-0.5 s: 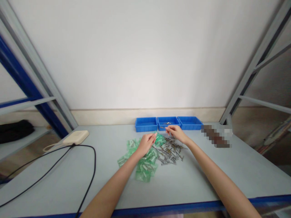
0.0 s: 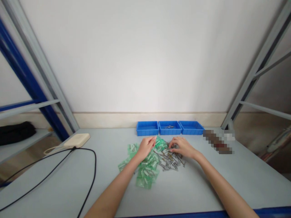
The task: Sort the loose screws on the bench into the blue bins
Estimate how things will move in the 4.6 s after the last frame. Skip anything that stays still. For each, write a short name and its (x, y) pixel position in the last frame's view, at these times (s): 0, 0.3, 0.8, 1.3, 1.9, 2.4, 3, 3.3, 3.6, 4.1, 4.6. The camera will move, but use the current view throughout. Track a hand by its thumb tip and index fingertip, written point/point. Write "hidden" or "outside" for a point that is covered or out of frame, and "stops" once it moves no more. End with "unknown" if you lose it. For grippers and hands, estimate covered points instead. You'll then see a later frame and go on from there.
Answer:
long silver screw: hidden hidden (167, 146) (166, 143) (166, 143) (166, 143) (169, 129) hidden hidden hidden hidden
left hand: (157, 137)/(154, 147) (159, 140)/(156, 149) (165, 146)/(164, 153) (165, 145)/(163, 151) (165, 144)/(163, 151) (165, 144)/(163, 150) (158, 138)/(159, 143) (157, 137)/(158, 144) (159, 139)/(160, 147) (162, 143)/(162, 146) (164, 143)/(161, 152)
right hand: (170, 149)/(171, 148) (168, 152)/(169, 152) (168, 146)/(168, 146) (168, 143)/(169, 150) (168, 142)/(170, 151) (169, 142)/(171, 150) (171, 130)/(171, 137) (173, 128)/(174, 126) (171, 146)/(170, 145) (170, 142)/(170, 144) (166, 144)/(167, 146)

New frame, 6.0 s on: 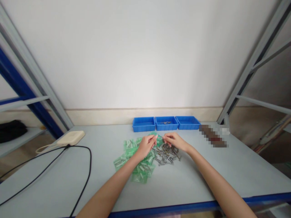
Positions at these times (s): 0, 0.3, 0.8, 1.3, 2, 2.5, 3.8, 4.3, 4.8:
left hand: (157, 136)/(155, 145) (153, 133)/(153, 142) (154, 134)/(153, 144) (159, 140)/(159, 142) (159, 139)/(157, 146) (158, 138)/(156, 143) (155, 136)/(155, 143) (161, 141)/(161, 146) (159, 138)/(157, 144)
right hand: (163, 136)/(166, 143) (167, 121)/(169, 118) (164, 149)/(164, 148) (163, 140)/(162, 140) (163, 138)/(165, 147) (163, 137)/(165, 146) (166, 147)/(165, 147) (163, 135)/(162, 135) (162, 137)/(164, 143)

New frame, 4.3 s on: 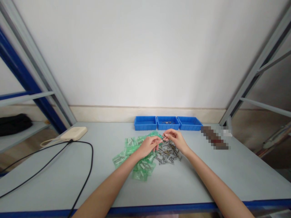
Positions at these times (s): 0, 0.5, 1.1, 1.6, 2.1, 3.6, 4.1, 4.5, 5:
long silver screw: (164, 137) (161, 136) (161, 136) (164, 122) hidden hidden hidden hidden hidden
left hand: (162, 140)/(162, 145) (160, 137)/(158, 143) (159, 136)/(159, 142) (153, 131)/(154, 139) (155, 134)/(155, 142) (158, 137)/(158, 145) (158, 137)/(158, 145) (158, 137)/(157, 145) (161, 140)/(160, 145)
right hand: (165, 135)/(164, 135) (163, 136)/(165, 143) (163, 137)/(165, 141) (167, 121)/(167, 126) (169, 148)/(168, 148) (168, 143)/(167, 143) (167, 144)/(165, 144) (167, 142)/(166, 144) (163, 141)/(164, 140)

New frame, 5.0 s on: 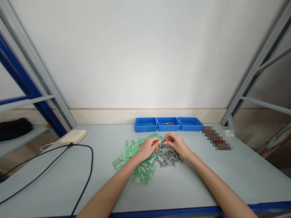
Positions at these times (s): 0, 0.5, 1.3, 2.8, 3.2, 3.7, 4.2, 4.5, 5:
right hand: (163, 143)/(165, 142) (165, 139)/(165, 140) (165, 138)/(167, 146) (169, 148)/(168, 147) (169, 144)/(169, 144) (163, 143)/(163, 142) (164, 141)/(165, 148) stops

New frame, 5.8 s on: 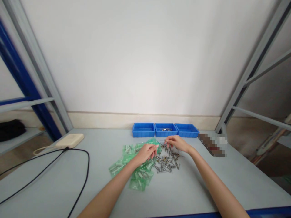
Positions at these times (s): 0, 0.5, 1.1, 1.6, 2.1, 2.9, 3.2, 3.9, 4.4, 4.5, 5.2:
left hand: (158, 145)/(155, 155) (157, 144)/(155, 153) (158, 146)/(156, 154) (158, 146)/(156, 155) (160, 148)/(159, 149) (156, 142)/(155, 147) (158, 143)/(157, 148) (154, 139)/(156, 145) (157, 144)/(156, 149) stops
right hand: (165, 139)/(164, 144) (168, 148)/(167, 146) (166, 153)/(162, 153) (167, 153)/(165, 153) (162, 144)/(164, 145) (160, 144)/(161, 149) (162, 142)/(162, 146) (161, 141)/(162, 150) (161, 142)/(162, 149) (161, 143)/(161, 149) (160, 145)/(160, 148)

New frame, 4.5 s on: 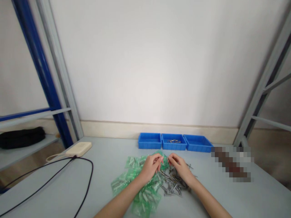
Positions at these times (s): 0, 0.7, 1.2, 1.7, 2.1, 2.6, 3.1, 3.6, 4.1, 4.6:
long silver screw: hidden hidden hidden hidden hidden hidden (172, 156) (167, 154) stops
left hand: (164, 157)/(163, 165) (164, 157)/(164, 164) (162, 156)/(162, 163) (152, 146)/(157, 155) (155, 148)/(158, 157) (160, 152)/(159, 161) (161, 153)/(160, 161) (166, 157)/(166, 161) (164, 156)/(163, 159) (163, 155)/(162, 160)
right hand: (169, 157)/(169, 164) (168, 159)/(168, 162) (165, 159)/(166, 166) (173, 141)/(175, 139) (171, 165)/(170, 165) (175, 162)/(173, 163) (174, 156)/(170, 155) (166, 155)/(167, 155) (167, 155)/(169, 158) (167, 155)/(165, 161)

